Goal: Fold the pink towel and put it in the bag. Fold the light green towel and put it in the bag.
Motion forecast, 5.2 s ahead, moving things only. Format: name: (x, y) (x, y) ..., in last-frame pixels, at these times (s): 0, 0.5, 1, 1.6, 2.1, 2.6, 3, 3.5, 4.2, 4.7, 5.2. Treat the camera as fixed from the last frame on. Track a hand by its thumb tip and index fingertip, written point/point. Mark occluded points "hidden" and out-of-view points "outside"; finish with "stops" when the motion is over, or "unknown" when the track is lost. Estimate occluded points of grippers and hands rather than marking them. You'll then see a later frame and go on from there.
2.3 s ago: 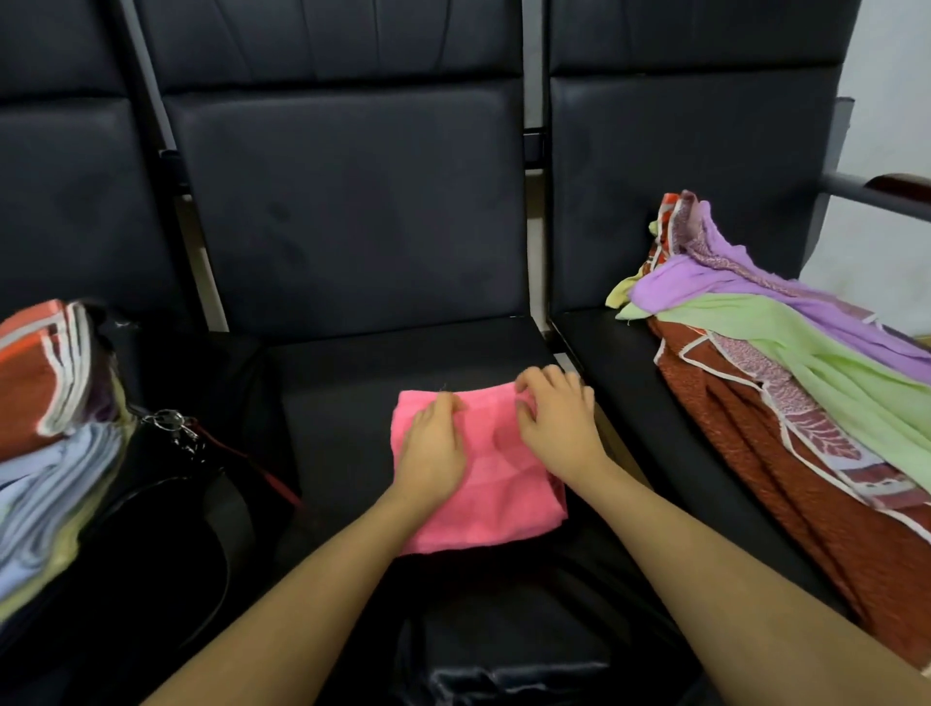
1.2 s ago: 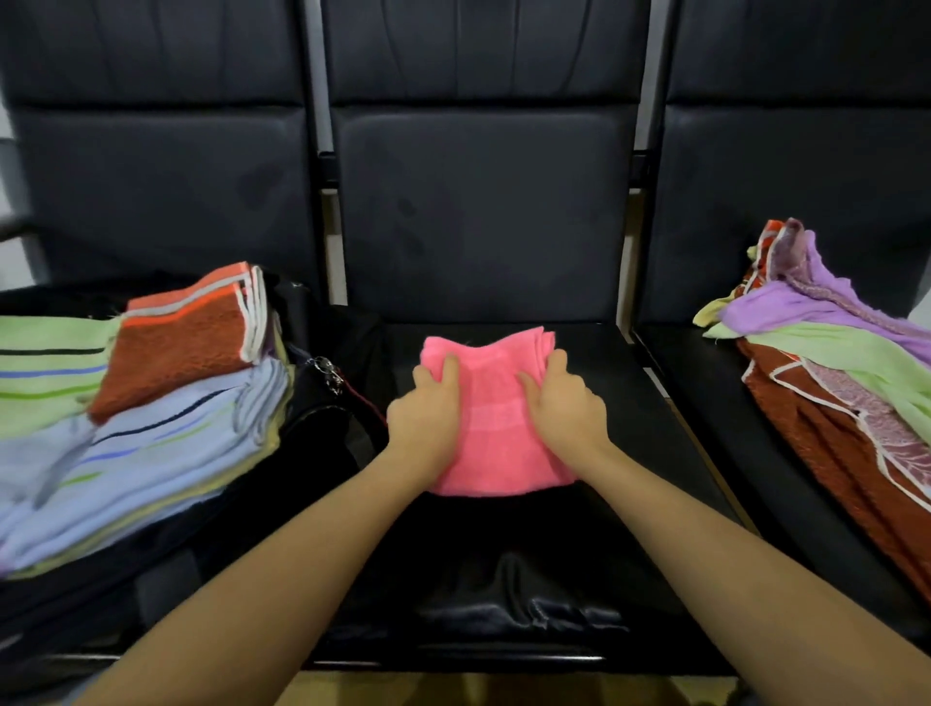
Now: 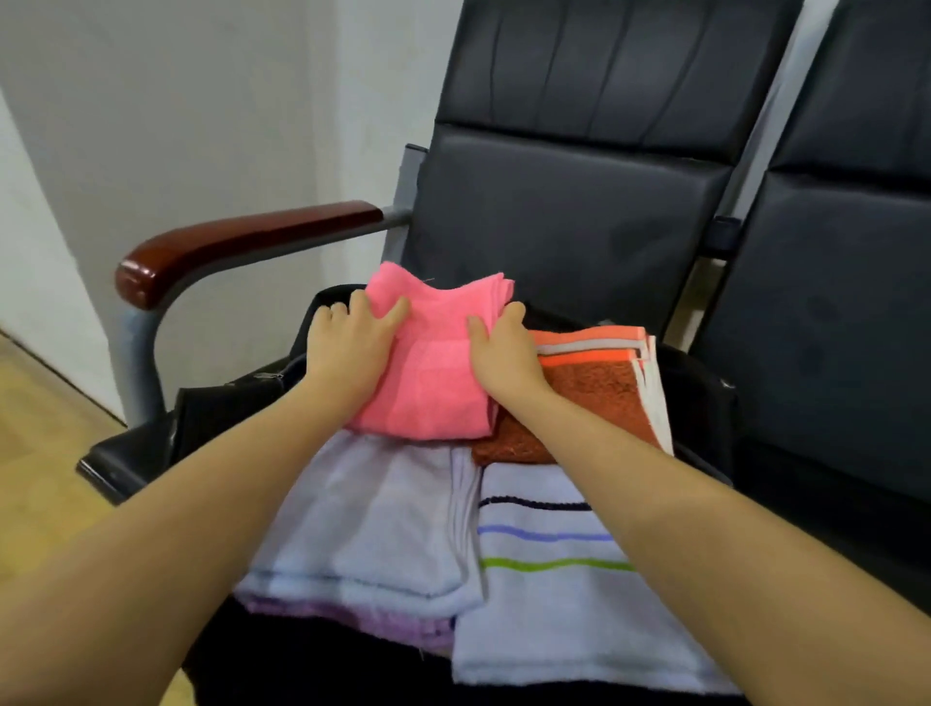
pink towel: (432, 357) (423, 379) (384, 373) (473, 365) stops
left hand: (368, 330)/(390, 304) (405, 373)/(403, 336) (469, 353)/(470, 332) outside outside outside outside outside outside outside (928, 628)/(878, 610)
right hand: (477, 317)/(501, 320) (452, 368)/(456, 338) (535, 372)/(529, 373) outside outside outside unknown

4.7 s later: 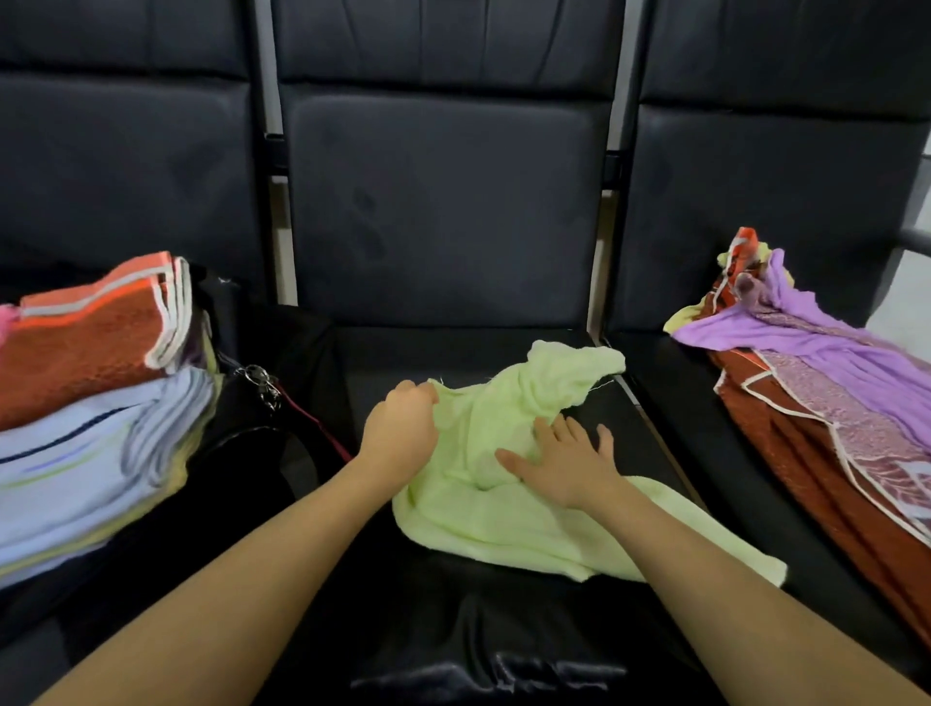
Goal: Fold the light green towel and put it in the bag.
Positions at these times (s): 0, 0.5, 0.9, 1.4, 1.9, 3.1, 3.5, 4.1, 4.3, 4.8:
light green towel: (516, 480) (472, 477) (476, 479) (495, 477) (509, 485) (509, 495) (511, 500) (541, 389) (532, 348) (493, 366)
left hand: (415, 409)/(433, 389) (422, 406)/(405, 409) (389, 409)/(405, 399) (433, 369)/(422, 371) (481, 370)/(501, 326) (492, 366)/(465, 370) (442, 333)/(445, 355) (351, 99)/(347, 68) (303, 34)/(308, 9) (214, 65)/(269, 45)
right hand: (501, 447)/(538, 416) (471, 426)/(500, 421) (508, 422)/(515, 440) (552, 321)/(556, 349) (492, 348)/(466, 348) (485, 372)/(487, 375) (534, 352)/(520, 305) (697, 83)/(681, 70) (728, 43)/(752, 7) (767, 97)/(717, 83)

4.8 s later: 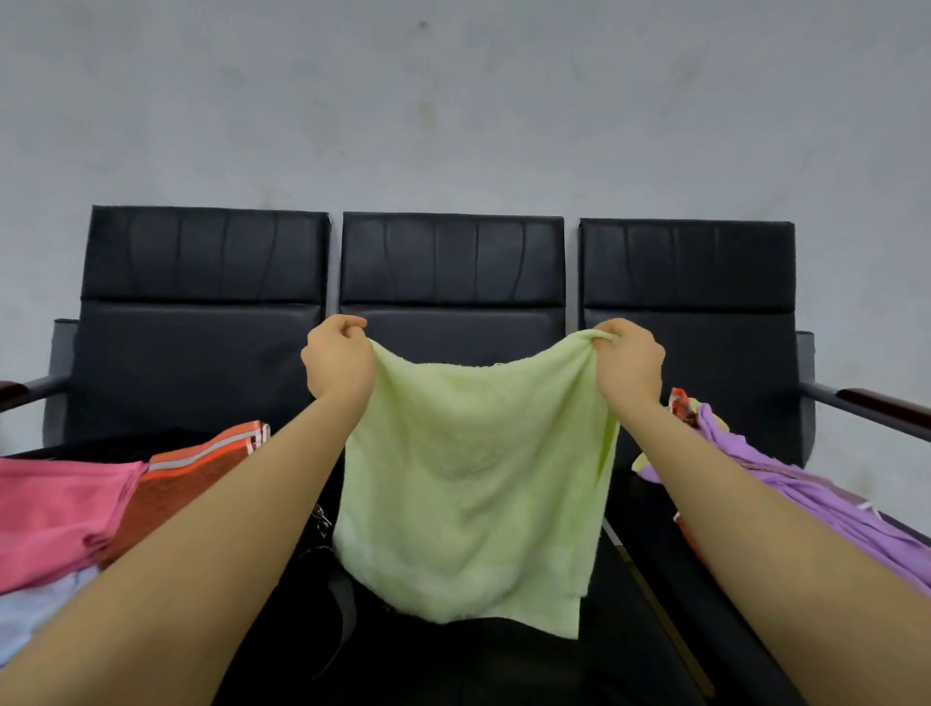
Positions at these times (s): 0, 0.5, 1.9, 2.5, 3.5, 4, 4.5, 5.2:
light green towel: (477, 488) (487, 464) (504, 458) (511, 456) (508, 474) (501, 420) (509, 483) (516, 572)
left hand: (338, 338)/(363, 323) (327, 330)/(340, 309) (344, 329)/(371, 302) (355, 314)/(366, 313) (381, 361)/(401, 339) (403, 345)/(411, 325) (388, 455)/(405, 446) (402, 530)/(410, 491)
right hand: (617, 341)/(594, 332) (614, 327)/(605, 298) (669, 333)/(664, 300) (680, 311)/(663, 302) (658, 366)/(634, 350) (617, 342)/(603, 328) (632, 438)/(617, 429) (609, 495)/(607, 511)

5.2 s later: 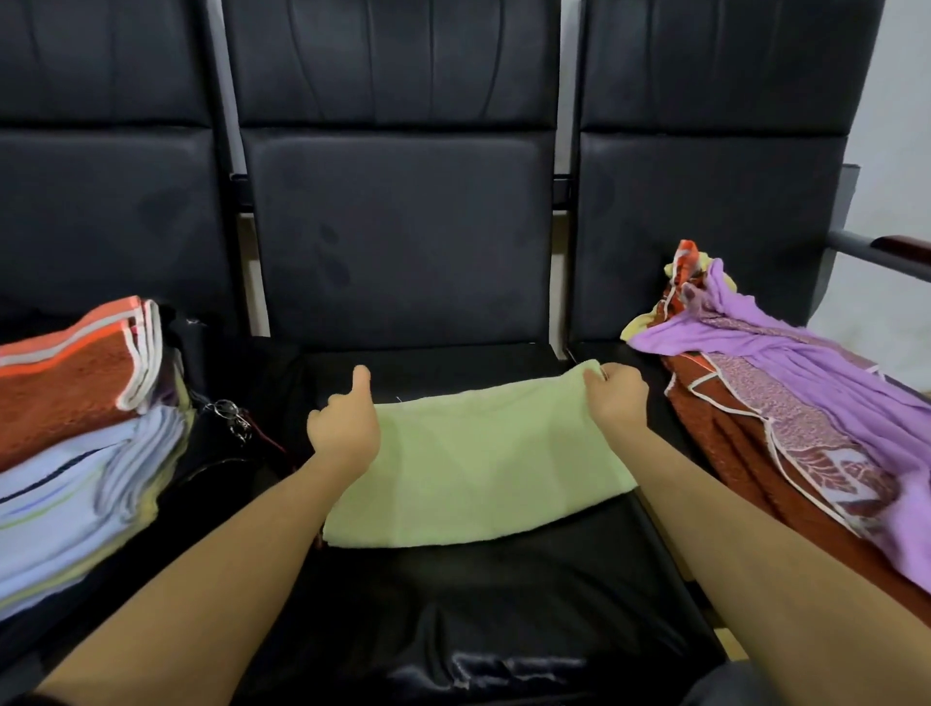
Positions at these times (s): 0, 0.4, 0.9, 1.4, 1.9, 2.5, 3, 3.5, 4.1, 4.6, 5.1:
light green towel: (484, 463) (478, 464) (476, 460) (477, 466) (490, 475) (494, 472) (501, 471) (476, 458) (473, 461) (422, 414) (224, 371)
left hand: (348, 423)/(355, 377) (357, 419)/(357, 407) (361, 459)/(357, 410) (352, 445)/(359, 407) (442, 425)/(464, 403) (466, 461)/(469, 430) (506, 486)/(477, 432) (480, 485)/(450, 424) (425, 454)/(423, 428) (350, 406)/(346, 390) (28, 369)/(36, 339)
right hand: (597, 373)/(594, 393) (563, 359)/(569, 364) (487, 430)/(483, 398) (466, 468)/(469, 427) (533, 431)/(527, 442) (525, 453)/(547, 427) (543, 435)/(537, 412) (515, 466)/(527, 469) (497, 444)/(513, 433) (443, 393)/(453, 381) (158, 330)/(180, 304)

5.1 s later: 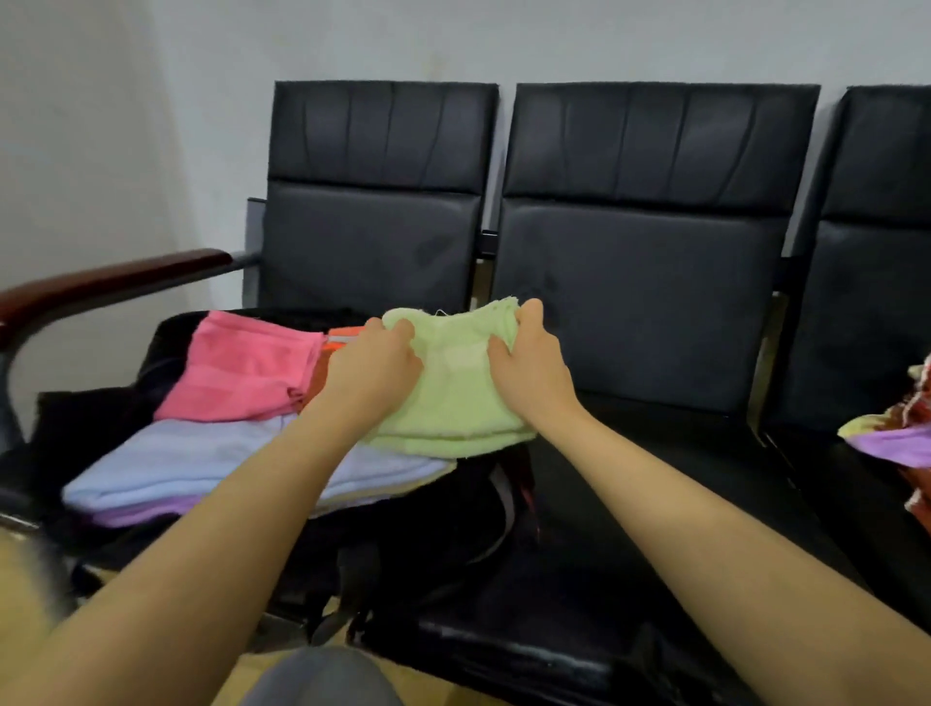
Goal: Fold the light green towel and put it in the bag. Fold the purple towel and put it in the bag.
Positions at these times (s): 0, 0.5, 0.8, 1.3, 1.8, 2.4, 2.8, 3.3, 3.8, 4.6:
light green towel: (451, 378) (374, 441) (381, 445) (334, 433) stops
purple towel: (895, 444) (895, 444) (895, 444) (895, 444) (895, 444) (895, 444) outside outside outside (812, 560)
left hand: (402, 345)/(402, 327) (321, 423)/(338, 391) (346, 430)/(344, 404) (473, 386)/(479, 374) (794, 452)/(801, 465) outside outside outside (794, 417)/(823, 401) (626, 454)/(632, 438)
right hand: (496, 334)/(510, 319) (395, 421)/(388, 345) (393, 423)/(395, 391) (527, 402)/(524, 393) (886, 486)/(879, 470) outside outside outside (857, 462)/(848, 458) (698, 511)/(719, 480)

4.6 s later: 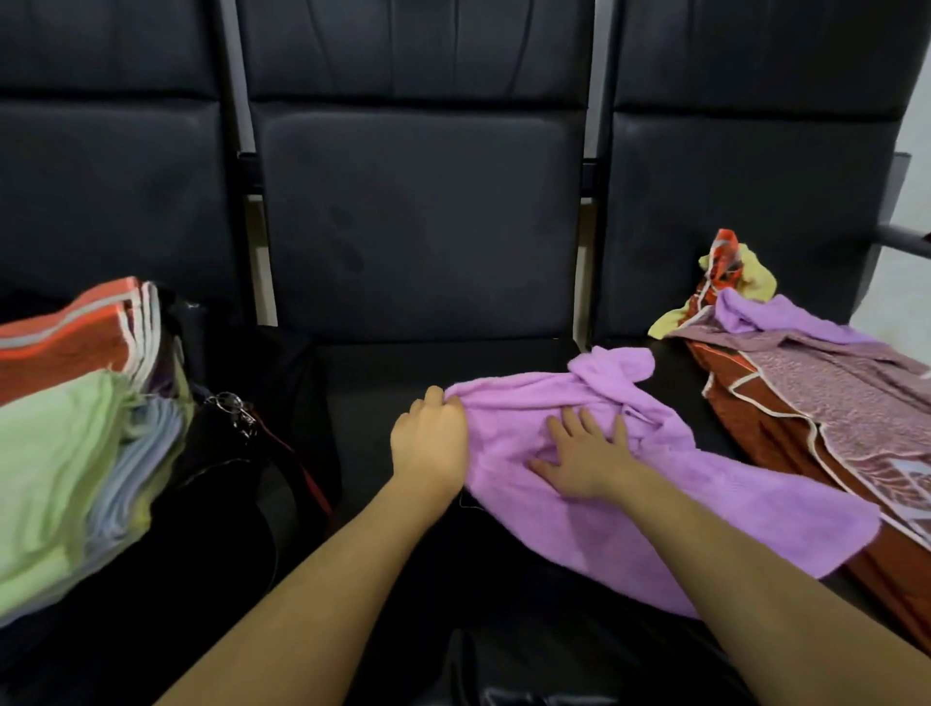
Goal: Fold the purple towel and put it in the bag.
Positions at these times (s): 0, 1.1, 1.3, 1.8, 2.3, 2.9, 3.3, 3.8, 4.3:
purple towel: (626, 488) (585, 510) (580, 514) (550, 526) (539, 518) (530, 508) (528, 519) (515, 451) (495, 401)
left hand: (438, 416)/(447, 393) (464, 360)/(480, 332) (504, 358)/(494, 299) (426, 346)/(439, 354) (390, 362)/(392, 360) (390, 328)/(401, 305) (398, 318)/(398, 306) (338, 223)/(381, 192) (238, 127)/(294, 90)
right hand: (528, 454)/(548, 412) (550, 329)/(545, 333) (532, 326)/(519, 322) (463, 415)/(485, 384) (567, 330)/(568, 377) (564, 328)/(556, 314) (564, 327)/(551, 321) (652, 163)/(633, 159) (747, 53)/(686, 60)

